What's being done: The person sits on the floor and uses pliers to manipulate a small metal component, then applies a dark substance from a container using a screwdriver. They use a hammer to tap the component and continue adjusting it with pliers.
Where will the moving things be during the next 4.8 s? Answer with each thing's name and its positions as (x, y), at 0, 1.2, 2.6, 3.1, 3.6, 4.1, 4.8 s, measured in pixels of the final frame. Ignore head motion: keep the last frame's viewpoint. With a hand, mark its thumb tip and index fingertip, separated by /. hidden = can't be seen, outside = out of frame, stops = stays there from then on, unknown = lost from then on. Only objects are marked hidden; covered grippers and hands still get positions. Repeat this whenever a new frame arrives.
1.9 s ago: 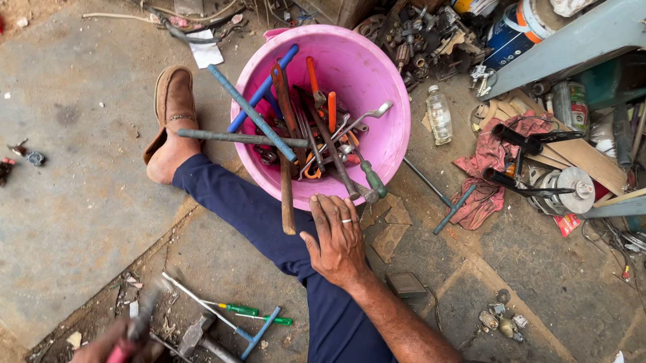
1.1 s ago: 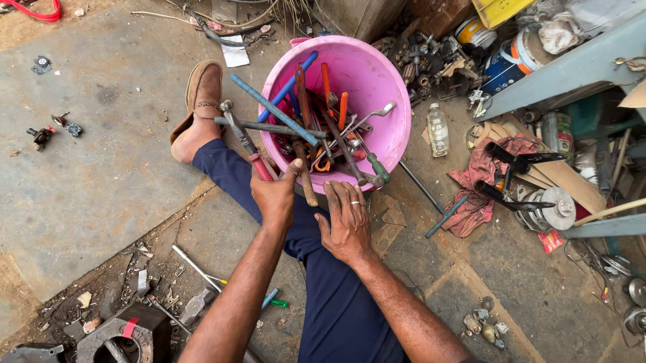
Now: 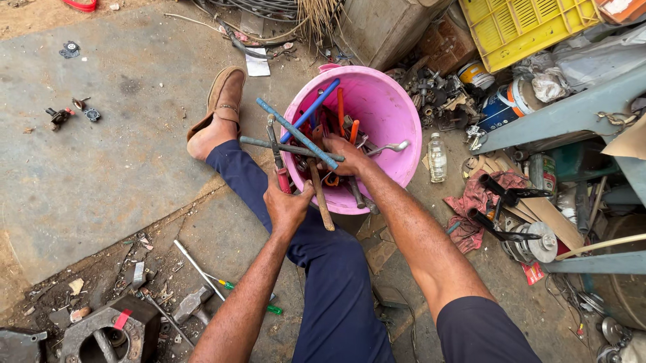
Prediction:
red-handled combination pliers: (279, 161) (273, 157) (72, 321) (24, 325) (5, 329) (18, 330) (108, 326)
brown-handled needle-nose pliers: hidden hidden (192, 285) (156, 297) (166, 291) (171, 293) (184, 320)
small metal component: (271, 118) (266, 111) (66, 245) outside outside outside (95, 238)
left hand: (310, 182)/(289, 172) (303, 177)/(281, 161) (150, 349)/(125, 318) (122, 345)/(95, 338) (119, 349)/(87, 344) (130, 353)/(100, 349) outside/(131, 358)
right hand: (319, 168)/(325, 149) (321, 145)/(322, 137) (222, 262)/(216, 272) (226, 276)/(204, 295) (244, 310)/(235, 293) (235, 313)/(240, 303) (230, 336)/(232, 316)

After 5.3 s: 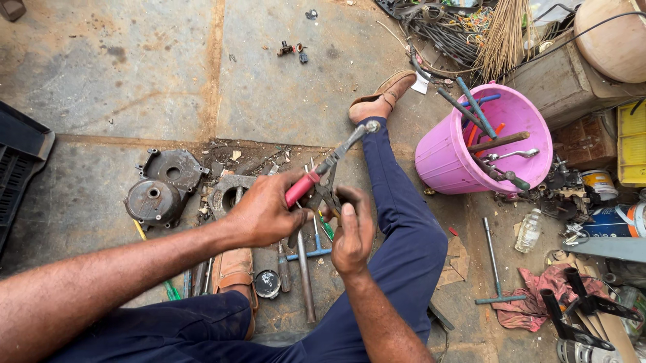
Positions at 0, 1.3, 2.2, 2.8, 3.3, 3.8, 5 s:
red-handled combination pliers: (323, 168) (286, 172) (213, 222) (204, 224) (205, 231) (209, 236) (214, 246)
brown-handled needle-nose pliers: (323, 198) (327, 215) (279, 194) (300, 174) (274, 232) (295, 206) (269, 232)
small metal component: (372, 126) (331, 132) (258, 215) hidden hidden hidden hidden
left hand: (311, 216)/(310, 185) (284, 210)/(271, 188) (209, 235)/(200, 224) (195, 243)/(207, 230) (202, 246)/(210, 237) (202, 249)/(216, 239) (203, 259)/(215, 246)
right hand: (347, 207)/(337, 191) (317, 228)/(311, 205) (301, 194)/(295, 183) (294, 189)/(294, 188) (291, 224)/(287, 215) (292, 218)/(288, 214) (293, 228)/(289, 223)

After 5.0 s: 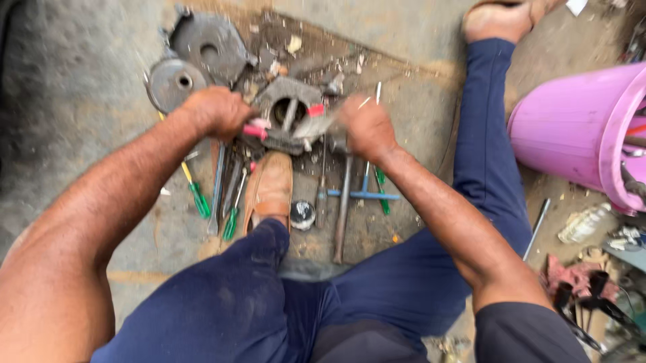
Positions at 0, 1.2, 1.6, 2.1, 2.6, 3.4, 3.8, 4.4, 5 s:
red-handled combination pliers: (257, 129) (155, 185) (155, 185) (155, 185) (155, 185) (155, 185) (155, 185) (155, 185) (180, 173)
brown-handled needle-nose pliers: (321, 125) (329, 159) (327, 166) (322, 169) (315, 174) stops
small metal component: hidden hidden (59, 151) (251, 154) (283, 162) (280, 160) (280, 161) (274, 169) (306, 159)
left hand: (233, 130)/(248, 116) (95, 169)/(57, 164) (69, 149)/(56, 142) (249, 161)/(248, 147) (285, 167)/(284, 156) (281, 167)/(281, 153) (279, 166)/(279, 154) (266, 164)/(260, 151) (194, 196)/(173, 184)
right hand: (347, 127)/(344, 119) (335, 170)/(342, 161) (332, 181)/(340, 162) (280, 170)/(279, 152) (290, 161)/(289, 155) (286, 163)/(286, 155) (285, 160)/(289, 158) (282, 169)/(275, 158) (308, 160)/(306, 151)

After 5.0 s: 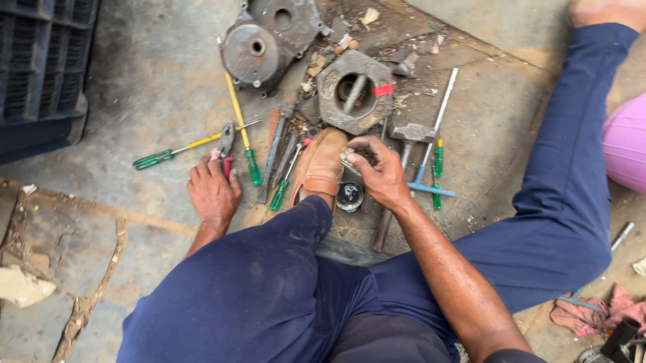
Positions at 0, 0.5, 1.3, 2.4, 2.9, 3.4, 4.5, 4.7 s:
red-handled combination pliers: (224, 151) (269, 171) (325, 170) (320, 166) (318, 161) (315, 155) (322, 161) (321, 161)
small metal component: (348, 155) (353, 149) (363, 136) (365, 132) (372, 125) hidden (374, 113) (373, 113)
left hand: (235, 175)/(217, 160) (263, 189)/(269, 187) (323, 187)/(323, 184) (324, 181)/(324, 186) (327, 174)/(328, 188) (321, 166)/(326, 172) (330, 164)/(340, 175) (331, 164)/(340, 176)
right hand: (350, 157)/(350, 147) (356, 151)/(355, 141) (364, 140)/(367, 131) (366, 137)/(369, 125) (376, 133)/(375, 120) (380, 124)/(382, 116) stops

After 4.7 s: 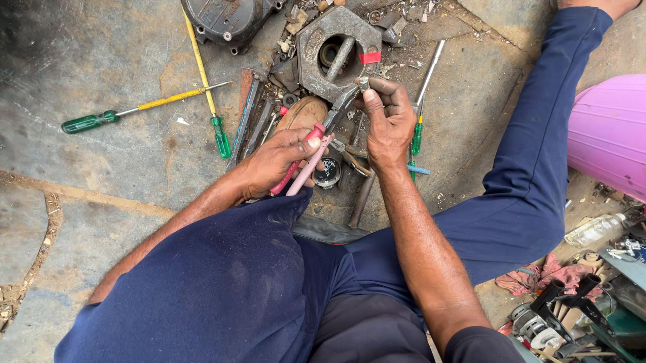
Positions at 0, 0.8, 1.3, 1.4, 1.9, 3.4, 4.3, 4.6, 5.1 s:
red-handled combination pliers: (316, 138) (316, 138) (319, 139) (319, 139) (318, 140) (316, 138) (313, 137) (310, 136) (288, 120)
small metal component: (363, 84) (362, 88) (364, 85) (365, 84) (360, 85) (368, 85) (363, 87) (360, 89) (324, 84)
left hand: (316, 139)/(324, 152) (316, 140)/(322, 154) (316, 140)/(322, 156) (316, 139)/(323, 157) (317, 147)/(318, 167) (315, 148)/(312, 163) (306, 149)/(314, 153) (313, 147)/(313, 152) (291, 144)/(277, 137)
right hand: (369, 92)/(370, 83) (368, 95)/(369, 87) (370, 92)/(370, 84) (370, 91)/(371, 83) (369, 89)/(367, 81) (371, 87)/(365, 76) (364, 91)/(360, 82) (361, 92)/(358, 83) (345, 167)/(354, 149)

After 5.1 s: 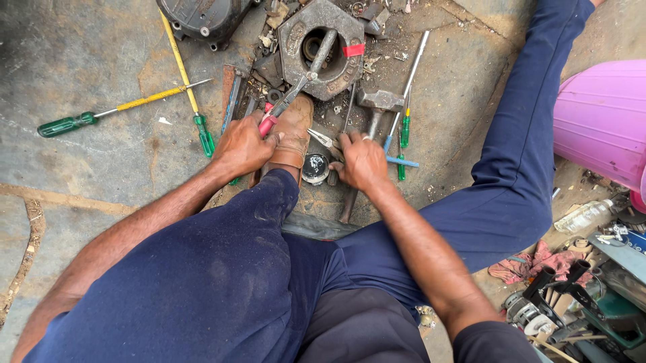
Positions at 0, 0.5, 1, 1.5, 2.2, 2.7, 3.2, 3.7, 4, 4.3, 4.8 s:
red-handled combination pliers: (276, 114) (277, 111) (282, 114) (271, 101) (271, 121) (256, 118) (245, 129) (241, 132) (250, 130) (278, 140) (287, 157)
brown-handled needle-nose pliers: (331, 145) (345, 145) (353, 109) (376, 99) (367, 91) (373, 143) hidden hidden hidden hidden hidden
small metal component: (311, 76) (313, 72) (322, 71) hidden hidden hidden hidden hidden (323, 177) (346, 144) (355, 124)
left hand: (279, 138)/(265, 132) (275, 138)/(265, 130) (276, 131)/(273, 115) (268, 126)/(262, 121) (266, 137)/(262, 119) (269, 145)/(259, 141) (261, 155)/(262, 149) (248, 158)/(264, 138) (252, 159)/(268, 137) (273, 171)/(283, 151) (278, 183)/(290, 152)
right hand: (335, 160)/(344, 142) (336, 147)/(343, 128) (348, 126)/(355, 101) (366, 104)/(378, 88) (362, 116)/(376, 94) (386, 163)/(393, 144) (353, 190)/(354, 174) (306, 210)/(301, 203) (326, 184)/(329, 172) (345, 147)/(344, 134) (352, 132)/(357, 118)

